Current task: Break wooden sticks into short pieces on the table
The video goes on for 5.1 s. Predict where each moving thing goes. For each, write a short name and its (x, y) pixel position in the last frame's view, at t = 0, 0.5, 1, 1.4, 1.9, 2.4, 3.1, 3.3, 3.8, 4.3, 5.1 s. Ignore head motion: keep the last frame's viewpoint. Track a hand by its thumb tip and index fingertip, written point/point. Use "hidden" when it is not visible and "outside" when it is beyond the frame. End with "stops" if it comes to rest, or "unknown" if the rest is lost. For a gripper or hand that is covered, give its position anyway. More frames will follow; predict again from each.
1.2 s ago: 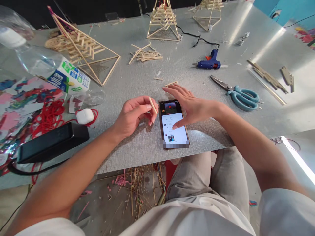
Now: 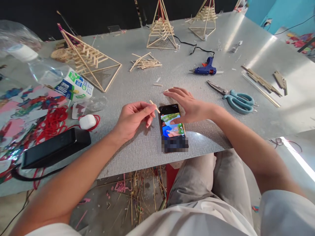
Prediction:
left hand: (160, 107)/(153, 113) (162, 107)/(160, 112) (162, 110)/(162, 114) (162, 112)/(162, 114) (163, 111)/(163, 112) (163, 115)/(162, 116) (161, 115)/(162, 117) (162, 114)/(162, 115) (165, 113)/(163, 115) (161, 111)/(161, 112) (158, 112)/(160, 114)
right hand: (172, 123)/(161, 95) (160, 115)/(160, 111) (164, 109)/(165, 112) (164, 110)/(163, 113) (166, 109)/(165, 111) (165, 111)/(163, 113) (169, 111)/(165, 113) (168, 109)/(166, 113) (167, 110)/(166, 112) (165, 111)/(164, 113) (164, 112)/(164, 117)

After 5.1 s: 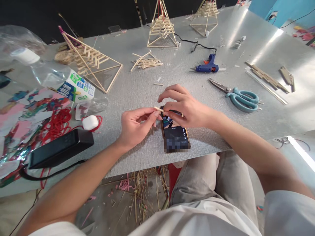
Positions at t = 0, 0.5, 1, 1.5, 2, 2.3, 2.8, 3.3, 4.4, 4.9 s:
short wooden stick: (159, 109) (158, 111) (167, 91) (167, 91) (158, 111) (162, 111) (162, 114) (163, 113) stops
left hand: (159, 112)/(162, 113) (153, 107)/(154, 109) (147, 96)/(143, 99) (125, 100)/(121, 98) (162, 113)/(161, 108) (161, 113)/(162, 112) (163, 115)/(162, 117) (159, 116)/(165, 115) (161, 117)/(167, 117) (158, 116)/(168, 113)
right hand: (165, 111)/(166, 116) (166, 113)/(167, 119) (173, 96)/(175, 105) (173, 96)/(176, 105) (165, 113)/(165, 119) (166, 112)/(168, 118) (165, 113)/(165, 119) (167, 112)/(167, 119) (167, 112)/(168, 119) (168, 109)/(171, 117)

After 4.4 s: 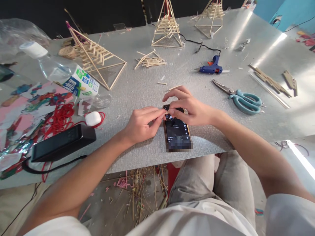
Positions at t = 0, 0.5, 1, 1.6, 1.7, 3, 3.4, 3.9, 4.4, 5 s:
short wooden stick: (166, 112) (168, 111) (167, 113) (166, 108) (166, 108) (165, 109) (165, 108) (163, 104) (158, 98) (150, 97)
left hand: (164, 116)/(170, 116) (162, 115)/(171, 112) (167, 115)/(169, 118) (160, 113)/(166, 110) (159, 112)/(165, 110) (160, 112)/(165, 111) (159, 111)/(162, 110) (157, 103)/(156, 111) (154, 101)/(155, 88) (154, 97)/(157, 94)
right hand: (170, 111)/(171, 118) (172, 108)/(174, 116) (171, 111)/(172, 118) (170, 106)/(173, 117) (170, 106)/(173, 116) (169, 107)/(170, 115) (169, 105)/(169, 113) (171, 102)/(168, 109) (165, 98)/(162, 105) (172, 104)/(169, 98)

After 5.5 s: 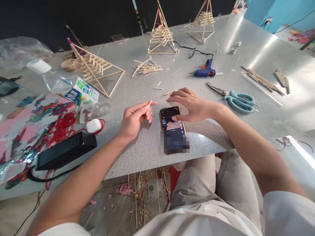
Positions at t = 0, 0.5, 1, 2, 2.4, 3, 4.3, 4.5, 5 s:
short wooden stick: (150, 104) (148, 102) (149, 102) (154, 110) (152, 107) (149, 103) (155, 110) (156, 109) (153, 108)
left hand: (152, 105)/(157, 104) (151, 105)/(154, 107) (151, 104)/(155, 101) (160, 112)/(162, 103) (157, 108)/(159, 105) (154, 105)/(156, 105) (159, 112)/(163, 103) (159, 112)/(164, 104) (158, 109)/(161, 108)
right hand: (173, 120)/(165, 104) (174, 117)/(164, 102) (174, 122)/(164, 103) (173, 118)/(165, 101) (174, 113)/(167, 95) (173, 110)/(167, 92) (166, 116)/(162, 95) (167, 115)/(162, 95) (173, 119)/(164, 98)

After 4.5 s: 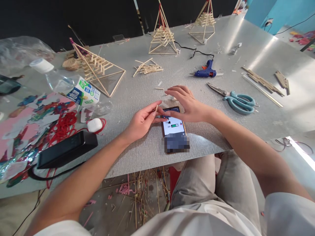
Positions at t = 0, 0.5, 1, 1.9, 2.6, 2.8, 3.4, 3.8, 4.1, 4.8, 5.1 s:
short wooden stick: (156, 109) (154, 108) (159, 109) (158, 111) (159, 113) (158, 114) (159, 118) (161, 116) (158, 112) (151, 104) (151, 105)
left hand: (160, 112)/(164, 104) (158, 109)/(162, 108) (158, 112)/(162, 112) (162, 113)/(166, 113) (163, 115)/(164, 117) (162, 114)/(162, 120) (163, 116)/(163, 121) (162, 117)/(162, 123) (140, 93)/(138, 111) (157, 106)/(157, 101) (157, 108)/(157, 100)
right hand: (167, 115)/(162, 95) (173, 119)/(164, 98) (165, 110)/(159, 96) (164, 111)/(158, 105) (163, 115)/(156, 112) (161, 116)/(153, 113) (161, 117)/(155, 117) (161, 112)/(164, 113) (154, 140)/(158, 135) (163, 106)/(158, 96) (172, 121)/(165, 99)

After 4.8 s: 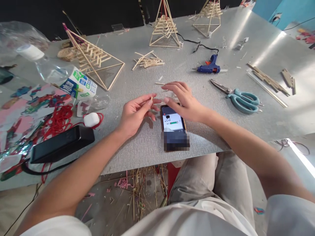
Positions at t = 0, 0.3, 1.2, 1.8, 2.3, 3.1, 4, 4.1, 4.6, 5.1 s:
short wooden stick: (151, 100) (151, 100) (154, 108) (158, 109) (156, 105) (162, 105) (158, 100) (158, 102) (162, 107) (162, 106)
left hand: (157, 101)/(158, 97) (158, 104)/(158, 95) (158, 103)/(156, 100) (158, 105)/(161, 102) (154, 105)/(158, 100) (161, 109)/(162, 109) (159, 106)/(161, 101) (159, 107)/(161, 103) (161, 110)/(162, 110) (161, 110)/(164, 108)
right hand: (164, 102)/(159, 91) (173, 118)/(166, 95) (171, 119)/(165, 93) (168, 102)/(166, 106) (158, 110)/(160, 111) (161, 102)/(162, 107) (170, 96)/(164, 91) (168, 98)/(162, 94) (163, 107)/(160, 110) (162, 104)/(162, 108)

